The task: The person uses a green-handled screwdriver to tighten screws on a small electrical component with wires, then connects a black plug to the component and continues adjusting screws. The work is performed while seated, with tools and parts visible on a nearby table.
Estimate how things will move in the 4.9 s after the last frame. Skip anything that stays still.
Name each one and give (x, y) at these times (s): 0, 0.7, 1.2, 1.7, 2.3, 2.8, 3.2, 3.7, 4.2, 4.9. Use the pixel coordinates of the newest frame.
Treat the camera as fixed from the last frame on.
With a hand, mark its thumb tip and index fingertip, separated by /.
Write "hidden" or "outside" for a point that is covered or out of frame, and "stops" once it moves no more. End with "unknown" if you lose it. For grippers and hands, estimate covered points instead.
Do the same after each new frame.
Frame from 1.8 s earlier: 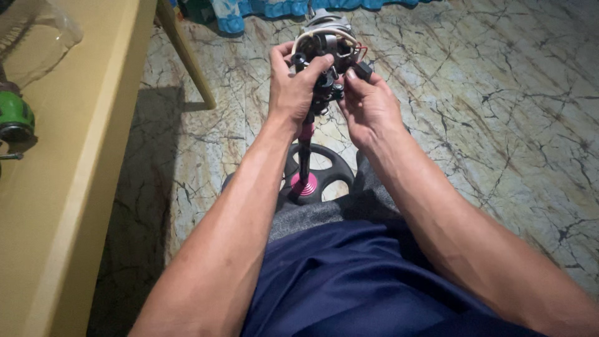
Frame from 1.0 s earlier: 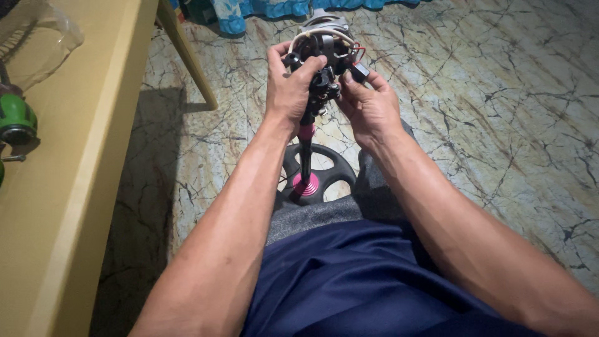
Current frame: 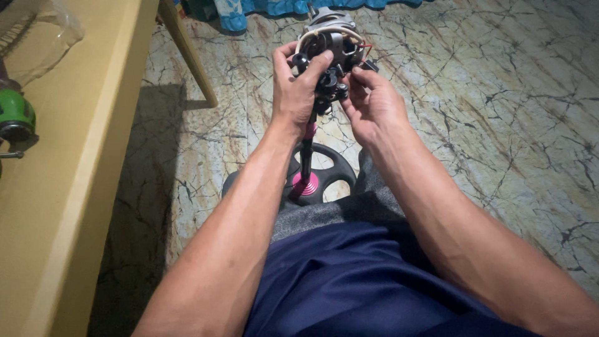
pedestal fan with exposed motor: (328, 62) (335, 65) (343, 72) (344, 82) (347, 81) (348, 81) (347, 80) (344, 82) (344, 82) (339, 68)
left hand: (325, 54)/(304, 44) (327, 21)/outside (359, 61)/(363, 37) (359, 69)/(383, 56) (367, 69)/(385, 60) (365, 71)/(374, 63) (365, 69)/(372, 60) (363, 72)/(371, 64) (364, 71)/(372, 64) (182, 85)/(169, 69)
right hand: (359, 70)/(359, 72) (363, 69)/(372, 64) (369, 67)/(381, 60) (370, 81)/(389, 75) (374, 78)/(381, 74) (372, 78)/(378, 76) (375, 90)/(375, 76) (385, 89)/(385, 77) (371, 76)/(382, 62) (370, 81)/(375, 60)

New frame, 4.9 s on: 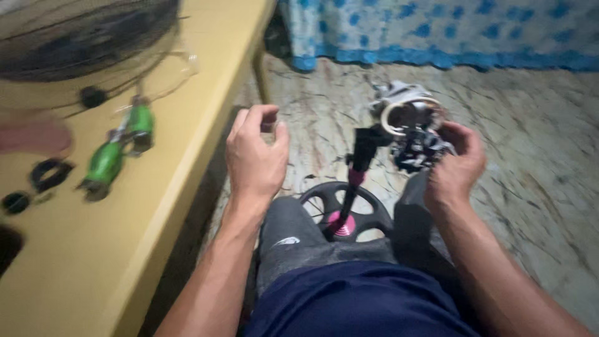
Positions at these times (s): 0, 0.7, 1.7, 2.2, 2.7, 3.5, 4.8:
pedestal fan with exposed motor: (408, 126) (381, 118) (378, 117) (381, 116) (395, 123) (410, 130) (411, 136)
green-handled screwdriver: (139, 116) (139, 116) (136, 101) (171, 77) (281, 72) (410, 74) (356, 77)
left hand: (281, 124)/(274, 110) (168, 137)/(150, 120) (132, 113)/(134, 112) (158, 102)/(149, 101) (230, 49)/(238, 43) (429, 84)/(419, 74) (429, 134)/(416, 95)
right hand: (437, 143)/(445, 126) (400, 127)/(417, 126) (390, 130)/(408, 127) (395, 127)/(414, 124) (414, 131)/(426, 125) (432, 131)/(442, 119) (432, 136)/(442, 122)

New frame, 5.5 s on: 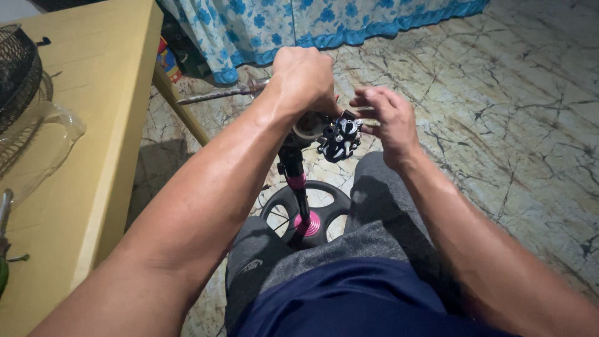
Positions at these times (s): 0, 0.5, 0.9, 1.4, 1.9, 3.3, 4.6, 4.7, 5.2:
pedestal fan with exposed motor: (324, 126) (318, 131) (316, 127) (313, 130) stops
green-handled screwdriver: (255, 89) (254, 85) (249, 82) (260, 40) outside (368, 126) (382, 178) (382, 176) (382, 170)
left hand: (336, 117)/(315, 84) (334, 118)/(317, 90) (326, 122)/(312, 98) (326, 120)/(314, 96) (333, 122)/(313, 96) (334, 122)/(336, 97) (328, 121)/(333, 117) stops
right hand: (371, 96)/(358, 97) (292, 50)/(288, 39) (263, 84)/(255, 77) (242, 29)/(242, 24) outside (342, 130)/(351, 122) (375, 191)/(372, 181) (375, 186)/(374, 175) (375, 180)/(375, 165)

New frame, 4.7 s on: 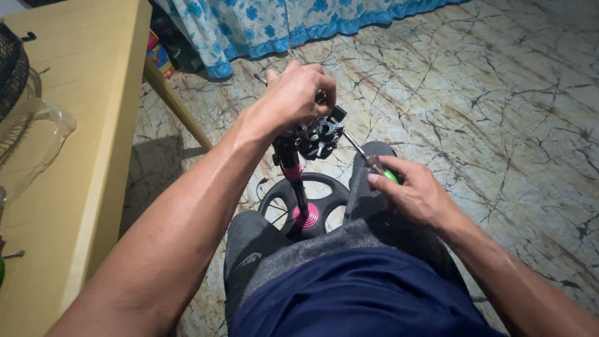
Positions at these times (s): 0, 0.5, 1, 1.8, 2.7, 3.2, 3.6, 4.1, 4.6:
green-handled screwdriver: (378, 168) (378, 163) (378, 163) (382, 156) (384, 154) (385, 155) stops
right hand: (372, 179)/(370, 168) (371, 173)/(371, 158) (371, 173)/(370, 163) (374, 168)/(378, 161) (378, 166)/(379, 157) (380, 167)/(380, 159) (379, 170)/(378, 163) (377, 169)/(377, 164) (378, 167)/(379, 157)

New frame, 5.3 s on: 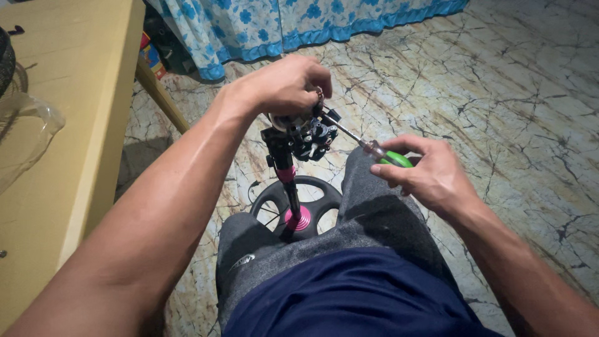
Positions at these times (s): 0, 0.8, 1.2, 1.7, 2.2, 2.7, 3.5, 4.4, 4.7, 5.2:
green-handled screwdriver: (383, 154) (383, 158) (392, 148) (392, 147) (392, 147) (397, 136) (394, 130) (390, 137) (393, 135) (387, 140)
left hand: (309, 97)/(324, 95) (309, 112)/(306, 75) (310, 111)/(308, 73) (311, 112)/(308, 74) (310, 111)/(307, 72) (309, 108)/(305, 69) (309, 105)/(297, 68) (307, 105)/(295, 68) stops
right hand: (376, 171)/(377, 155) (380, 186)/(385, 154) (392, 161)/(397, 141) (399, 151)/(399, 143) (405, 143)/(401, 137) (414, 133)/(414, 124) (411, 131)/(420, 118) (411, 129)/(417, 127) (416, 125)/(420, 124) (404, 144)/(411, 131)

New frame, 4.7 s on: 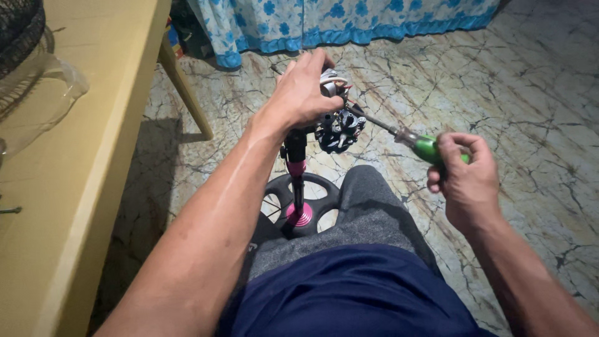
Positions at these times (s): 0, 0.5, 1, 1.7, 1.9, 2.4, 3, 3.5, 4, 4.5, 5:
pedestal fan with exposed motor: (328, 111) (325, 113) (323, 109) (322, 107) (320, 107) (320, 102) (292, 101) (185, 134) (91, 194) (41, 233) (31, 242)
green-handled screwdriver: (418, 144) (412, 148) (408, 149) (409, 140) (408, 139) (410, 137) (388, 136) (304, 135) (228, 157) (184, 173) (176, 181)
left hand: (335, 103)/(328, 67) (333, 104)/(326, 68) (334, 103)/(317, 63) (331, 101)/(313, 58) (330, 99)/(301, 57) (330, 95)/(274, 63) (300, 94)/(250, 80) (186, 124)/(132, 119) (92, 187)/(16, 192) (36, 231)/outside (26, 240)/outside
right hand: (444, 137)/(447, 137) (430, 154)/(436, 142) (434, 138)/(429, 143) (435, 137)/(437, 134) (423, 149)/(433, 131) (428, 142)/(433, 129) (407, 142)/(408, 129) (323, 138)/(321, 123) (245, 155)/(245, 138) (207, 182)/(205, 151) (197, 189)/(194, 158)

